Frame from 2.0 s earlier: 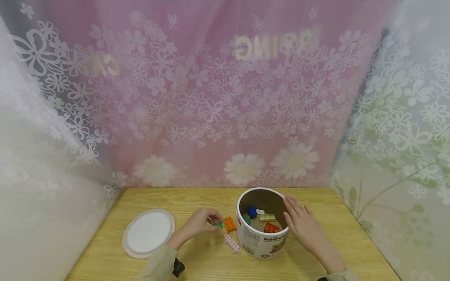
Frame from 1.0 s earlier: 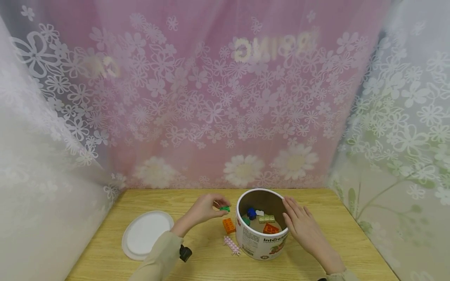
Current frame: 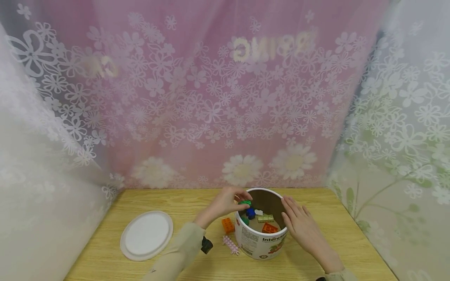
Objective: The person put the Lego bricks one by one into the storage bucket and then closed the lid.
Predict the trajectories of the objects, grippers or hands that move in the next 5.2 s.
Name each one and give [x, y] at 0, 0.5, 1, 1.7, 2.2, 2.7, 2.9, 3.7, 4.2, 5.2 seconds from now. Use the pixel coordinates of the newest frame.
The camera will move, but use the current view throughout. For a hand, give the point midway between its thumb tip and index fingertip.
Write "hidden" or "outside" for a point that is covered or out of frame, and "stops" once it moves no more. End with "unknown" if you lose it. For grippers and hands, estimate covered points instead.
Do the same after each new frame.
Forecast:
small green Lego brick: [246, 203] [258, 203] [259, 207] [255, 227] stops
left hand: [255, 204] [267, 204] [267, 207] [264, 200] [251, 192] [238, 197] [236, 203] [236, 223] [231, 227] [232, 223]

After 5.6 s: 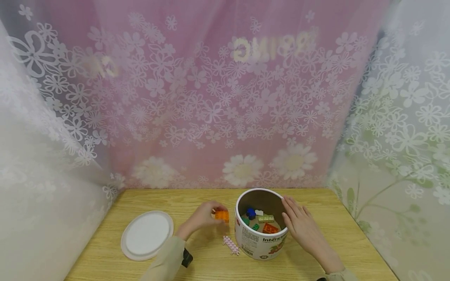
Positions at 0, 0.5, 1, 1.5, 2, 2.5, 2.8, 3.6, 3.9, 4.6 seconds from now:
orange Lego brick: [221, 215] [221, 207] [229, 202] [243, 201] [255, 204] [258, 205] [255, 227] stops
left hand: [231, 216] [231, 207] [240, 203] [253, 202] [264, 205] [267, 205] [266, 204] [258, 198] [249, 199] [237, 212]

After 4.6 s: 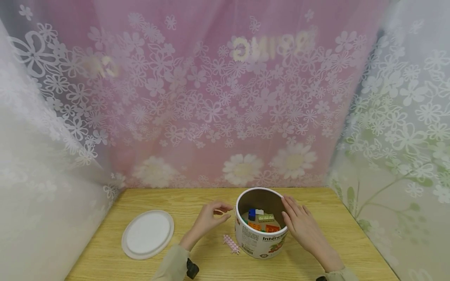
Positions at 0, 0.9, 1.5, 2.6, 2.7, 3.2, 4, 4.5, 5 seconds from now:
long pink Lego piece: [231, 244] [232, 244] [230, 245] [222, 212] [224, 210] [232, 203] [255, 201] [263, 201] [265, 204]
left hand: [237, 211] [235, 235] [235, 244] [229, 212] [230, 210] [237, 202] [260, 201] [268, 201] [269, 204]

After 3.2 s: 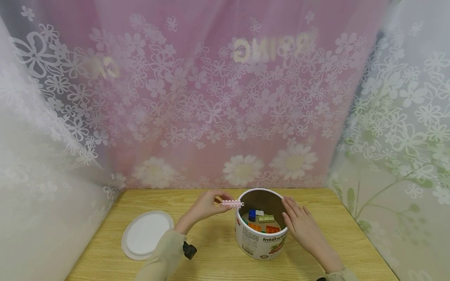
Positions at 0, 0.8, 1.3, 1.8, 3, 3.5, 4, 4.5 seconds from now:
long pink Lego piece: [232, 204] [256, 201] [263, 202] [265, 205] [267, 223] stops
left hand: [238, 203] [260, 202] [268, 202] [269, 205] [265, 195] [252, 195] [235, 196] [207, 196]

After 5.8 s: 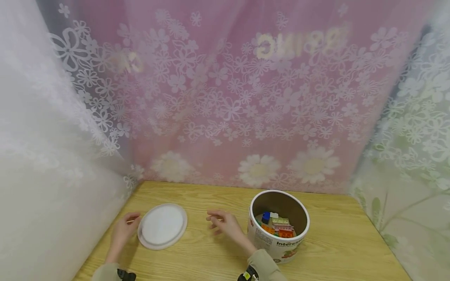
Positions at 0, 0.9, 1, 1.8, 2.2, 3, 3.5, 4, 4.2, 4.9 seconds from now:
round white bucket lid: [162, 226] [162, 226] [163, 226] [175, 225] [179, 223] [187, 210] [190, 200] [200, 193] [207, 193] [236, 191]
left hand: [146, 215] [145, 222] [145, 223] [159, 221] [162, 220] [170, 204] [172, 194] [181, 184] [188, 183] [215, 179]
right hand: [214, 214] [207, 221] [207, 220] [209, 219] [211, 219] [217, 205] [222, 195] [233, 188] [241, 188] [270, 190]

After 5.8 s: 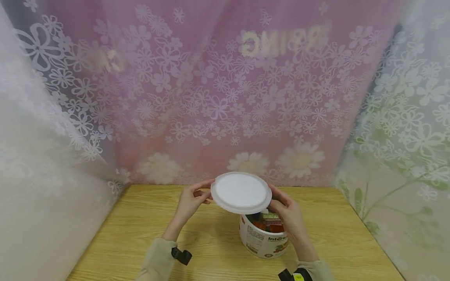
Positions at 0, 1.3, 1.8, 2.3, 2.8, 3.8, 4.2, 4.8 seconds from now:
round white bucket lid: [241, 193] [254, 181] [257, 184] [263, 190] [268, 198] [269, 207] stops
left hand: [219, 186] [230, 178] [234, 178] [240, 183] [246, 189] [249, 197] stops
right hand: [273, 192] [288, 186] [292, 184] [295, 188] [300, 195] [301, 203] stops

